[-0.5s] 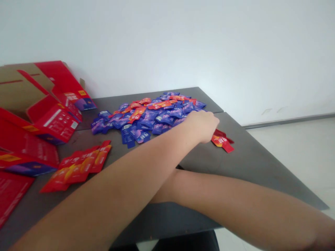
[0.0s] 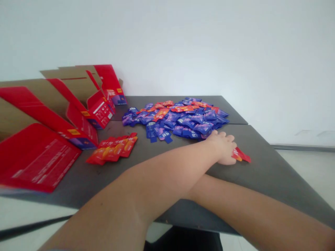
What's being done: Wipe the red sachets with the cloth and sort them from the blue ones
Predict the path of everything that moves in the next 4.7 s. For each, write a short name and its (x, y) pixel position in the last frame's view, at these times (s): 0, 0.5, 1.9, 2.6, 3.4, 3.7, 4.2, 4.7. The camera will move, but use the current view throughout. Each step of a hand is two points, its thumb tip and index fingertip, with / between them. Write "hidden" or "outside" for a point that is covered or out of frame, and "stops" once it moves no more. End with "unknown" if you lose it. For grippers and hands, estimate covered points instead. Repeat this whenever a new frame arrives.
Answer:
dark maroon cloth: hidden hidden (159, 162) (159, 171) (157, 165) (159, 160) (166, 148) (159, 160)
red sachet with orange print: (239, 154) (215, 149) (155, 162) (158, 153) (157, 154) (158, 169) (160, 163) (160, 170)
left hand: (237, 160)/(233, 149) (217, 163)/(205, 145) (155, 175)/(157, 144) (159, 183)/(160, 144) (159, 177)/(160, 143) (160, 180)/(159, 142) (161, 189)/(158, 144) (160, 181)/(157, 141)

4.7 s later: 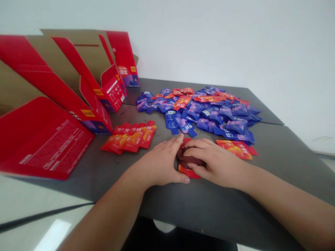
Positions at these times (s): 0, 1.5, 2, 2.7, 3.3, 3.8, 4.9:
dark maroon cloth: (191, 158) (192, 143) (194, 155) (197, 141) (207, 141) (197, 155) (193, 152)
red sachet with orange print: (188, 169) (189, 162) (188, 168) (192, 162) (187, 150) (189, 165) (188, 162)
left hand: (188, 182)/(183, 135) (189, 178)/(182, 135) (190, 176)/(181, 132) (206, 189)/(187, 136) (179, 147)/(188, 139) (199, 179)/(192, 135) (195, 175)/(183, 130)
right hand: (191, 165)/(183, 162) (191, 148)/(187, 145) (194, 164)/(187, 153) (194, 144)/(191, 139) (203, 134)/(205, 126) (194, 159)/(190, 152) (191, 157)/(190, 155)

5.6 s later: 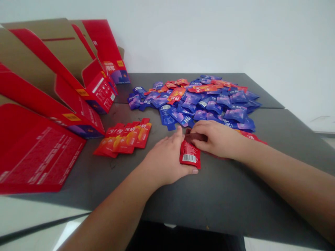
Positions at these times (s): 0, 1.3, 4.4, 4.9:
red sachet with orange print: (190, 154) (194, 148) (138, 138) (138, 138)
red sachet with orange print: (250, 137) (250, 137) (250, 137) (260, 145)
left hand: (196, 172)/(182, 127) (195, 162)/(188, 129) (239, 146)/(236, 137) (256, 154)/(252, 143)
right hand: (192, 141)/(191, 140) (192, 140)/(188, 130) unknown

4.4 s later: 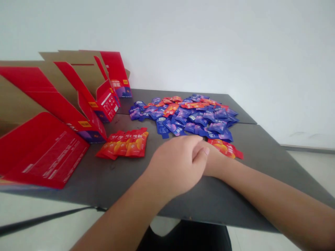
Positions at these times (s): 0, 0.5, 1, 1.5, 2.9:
dark maroon cloth: hidden hidden hidden (176, 208) (180, 159)
red sachet with orange print: (225, 149) (236, 152) (227, 124) (172, 149) (180, 140)
left hand: (207, 147)/(208, 141) (232, 159)/(229, 150) (228, 134)/(218, 122) (175, 141)/(169, 137) (183, 176)/(180, 132)

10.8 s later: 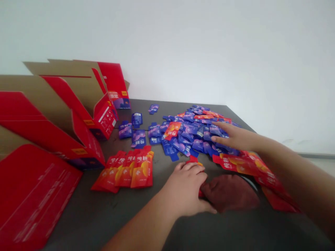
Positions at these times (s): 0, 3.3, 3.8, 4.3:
red sachet with orange print: (198, 171) (193, 164) (194, 164) (199, 183)
left hand: (219, 217)/(209, 180) (216, 206)/(208, 177) (216, 207)/(208, 178) (215, 210)/(200, 159)

